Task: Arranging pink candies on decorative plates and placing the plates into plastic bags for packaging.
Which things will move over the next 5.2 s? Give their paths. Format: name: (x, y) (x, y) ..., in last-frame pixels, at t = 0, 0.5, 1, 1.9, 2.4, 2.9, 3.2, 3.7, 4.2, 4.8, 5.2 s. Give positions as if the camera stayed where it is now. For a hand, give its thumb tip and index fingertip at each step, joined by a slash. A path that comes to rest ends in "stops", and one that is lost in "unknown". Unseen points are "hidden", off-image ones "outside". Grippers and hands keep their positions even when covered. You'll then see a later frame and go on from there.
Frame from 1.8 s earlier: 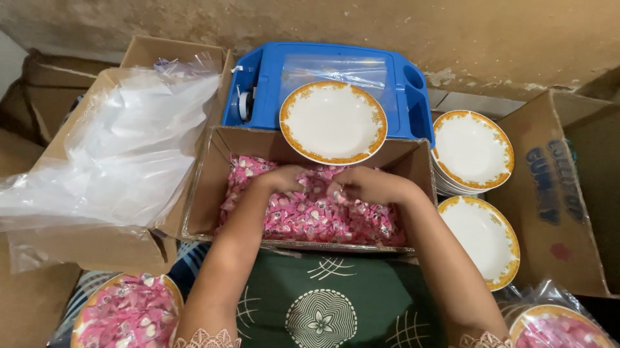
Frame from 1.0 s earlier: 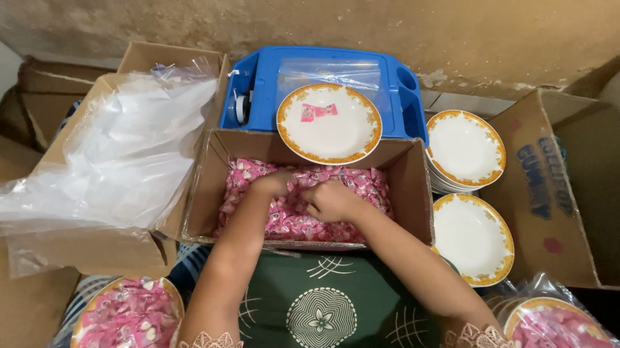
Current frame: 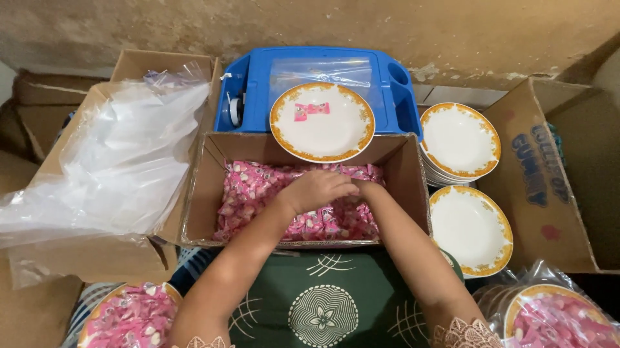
small bunch of pink candies: hidden (317, 147) (330, 122) stops
small bunch of pink candies: hidden hidden hidden hidden (285, 193) (319, 141) (324, 132) stops
small bunch of pink candies: hidden hidden hidden hidden hidden hidden hidden hidden hidden (305, 188) (288, 142)
left hand: (350, 192)/(356, 187) (319, 151)/(323, 135) (325, 195)/(330, 192) (299, 199)/(299, 195) (289, 184)/(290, 178) (289, 187)/(290, 176) (289, 191)/(291, 183) (285, 192)/(288, 184) (281, 182)/(283, 174) (299, 197)/(303, 188) (288, 140)/(285, 131)
right hand: (343, 207)/(338, 199) (339, 200)/(331, 200) (338, 204)/(337, 200) (334, 193)/(325, 182) (298, 203)/(283, 198) (318, 157)/(321, 143) (300, 205)/(306, 201) (334, 239)/(315, 225) (329, 192)/(319, 181) (329, 198)/(323, 188) (329, 198)/(323, 187)

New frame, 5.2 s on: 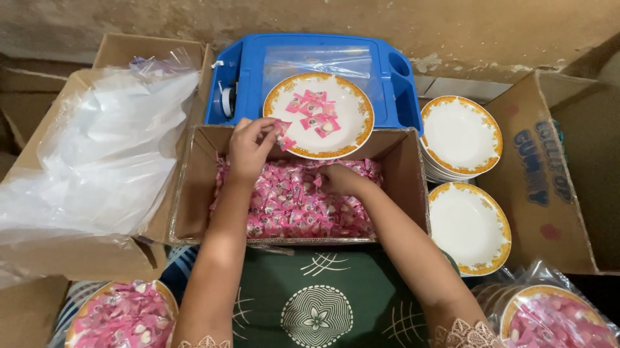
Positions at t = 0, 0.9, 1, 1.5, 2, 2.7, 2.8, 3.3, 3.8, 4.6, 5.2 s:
small bunch of pink candies: (282, 135) (302, 132) (302, 132) (302, 132) (302, 132) (302, 132) (302, 132) (302, 132) (302, 132) (302, 132) hidden
small bunch of pink candies: hidden (320, 176) (320, 177) (318, 176) (296, 179) (322, 141) stops
small bunch of pink candies: hidden hidden hidden hidden hidden hidden hidden hidden (283, 169) (247, 138) (300, 136)
left hand: (281, 134)/(278, 124) (267, 156)/(266, 159) (276, 179)/(278, 174) (277, 217)/(277, 215) (275, 182)/(284, 180) (281, 187)/(292, 184) (280, 190)/(284, 187) (278, 192)/(283, 180) (279, 182)/(286, 175) (250, 137)/(246, 133) (306, 147)/(301, 128)
right hand: (325, 193)/(318, 182) (325, 189)/(322, 179) (324, 189)/(323, 179) (324, 189)/(323, 180) (301, 189)/(306, 183) (314, 151)/(325, 134) (308, 162)/(315, 149) (315, 226)/(301, 197) (317, 186)/(308, 178) (315, 176)/(310, 168) (315, 180)/(312, 174)

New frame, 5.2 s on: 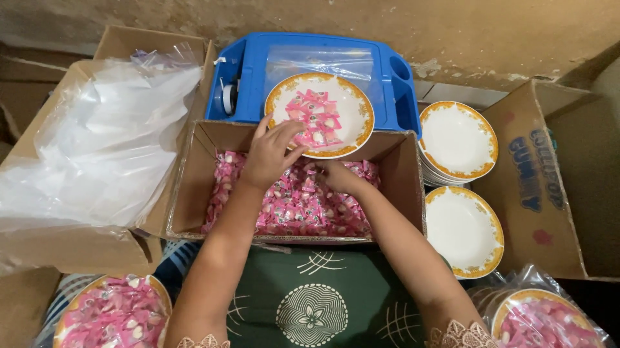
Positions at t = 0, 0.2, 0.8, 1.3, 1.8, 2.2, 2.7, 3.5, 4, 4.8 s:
small bunch of pink candies: hidden hidden hidden (309, 177) (290, 185) (305, 147) (313, 132) (322, 130) stops
left hand: (308, 146)/(304, 127) (246, 128)/(247, 121) (281, 225)/(283, 214) (294, 217)/(300, 209) (281, 175)/(274, 171) (285, 180)/(274, 178) (286, 183)/(275, 176) (268, 171)/(266, 163) (283, 187)/(280, 167) (294, 186)/(299, 170)
right hand: (315, 180)/(311, 174) (318, 179)/(311, 172) (318, 180)/(309, 172) (314, 186)/(307, 176) (292, 191)/(296, 190) (307, 162)/(301, 153) (307, 146)/(314, 130) (277, 209)/(290, 208) (322, 240)/(302, 218) (312, 204)/(312, 199)

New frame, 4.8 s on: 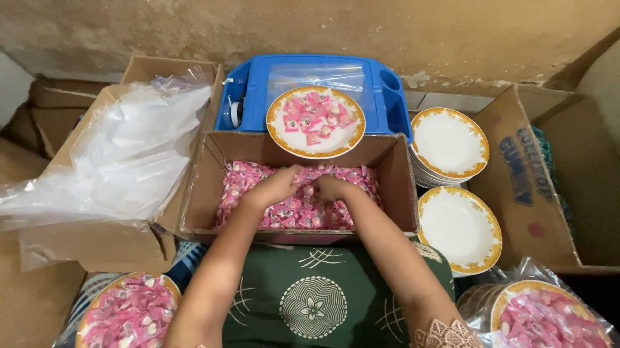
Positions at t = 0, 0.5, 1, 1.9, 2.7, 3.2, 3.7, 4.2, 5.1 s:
small bunch of pink candies: (303, 177) (315, 134) (311, 138) (311, 138) hidden hidden hidden hidden hidden
small bunch of pink candies: hidden (309, 191) (311, 190) (311, 188) (311, 139) (320, 141) stops
small bunch of pink candies: hidden hidden hidden hidden hidden hidden hidden (272, 171) (327, 178)
left hand: (296, 186)/(301, 173) (310, 140)/(320, 129) (250, 138)/(256, 141) (283, 184)/(284, 177) (285, 184)/(285, 185) (280, 186)/(280, 184) (274, 183)/(274, 177) (272, 177)/(272, 170) (326, 178)/(331, 167)
right hand: (315, 206)/(316, 202) (316, 204)/(316, 199) (320, 198)/(311, 192) (314, 197)/(308, 194) (314, 147)/(302, 138) (298, 158)/(301, 150) (304, 219)/(311, 211) (309, 215)/(302, 207) (318, 198)/(319, 193)

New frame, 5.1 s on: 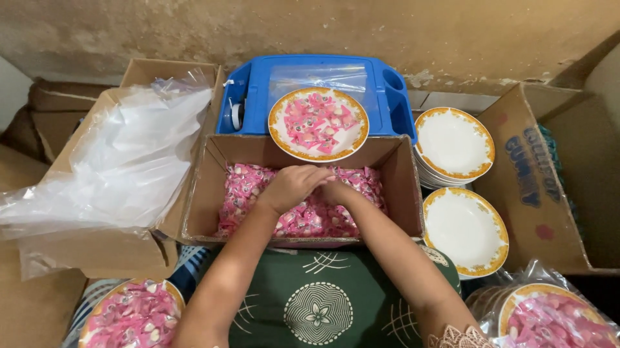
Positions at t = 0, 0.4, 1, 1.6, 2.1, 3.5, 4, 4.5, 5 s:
small bunch of pink candies: (327, 180) (310, 138) (311, 145) hidden hidden hidden hidden hidden hidden
small bunch of pink candies: hidden hidden hidden (313, 182) (310, 175) (328, 145) hidden hidden hidden
small bunch of pink candies: hidden hidden hidden hidden hidden hidden hidden (294, 193) (338, 140)
left hand: (326, 181)/(331, 170) (306, 147)/(315, 139) (289, 208)/(286, 195) (285, 212)/(293, 206) (286, 181)/(287, 167) (275, 198)/(289, 192) (272, 207)/(285, 205) (286, 203)/(298, 195) (332, 149)/(350, 142)
right hand: (318, 200)/(319, 194) (317, 200)/(313, 190) (325, 190)/(319, 183) (317, 193)/(311, 183) (313, 182)/(311, 174) (309, 198)/(312, 195) (318, 245)/(307, 235) (318, 208)/(310, 199) (326, 210)/(317, 203)

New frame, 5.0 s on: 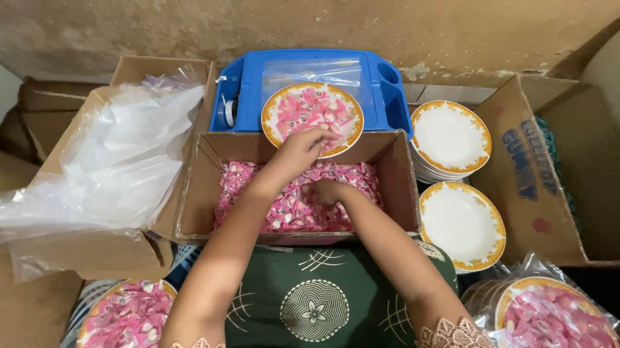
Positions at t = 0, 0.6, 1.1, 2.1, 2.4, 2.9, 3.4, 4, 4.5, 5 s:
small bunch of pink candies: hidden hidden hidden hidden hidden hidden (284, 179) (317, 138) (321, 142) (321, 142)
left hand: (321, 147)/(340, 140) (346, 157)/(337, 142) (318, 139)/(312, 121) (275, 208)/(282, 207) (284, 181)/(281, 177) (277, 201)/(275, 197) (273, 217)/(269, 209) (285, 203)/(283, 201) (275, 186)/(276, 186) (283, 184)/(287, 185)
right hand: (319, 208)/(311, 202) (316, 206)/(308, 199) (307, 207)/(303, 200) (313, 202)/(305, 198) (310, 186)/(306, 180) (311, 186)/(307, 180) (296, 194)/(282, 188) (318, 141)/(313, 128) (297, 204)/(294, 199) (315, 239)/(296, 227)

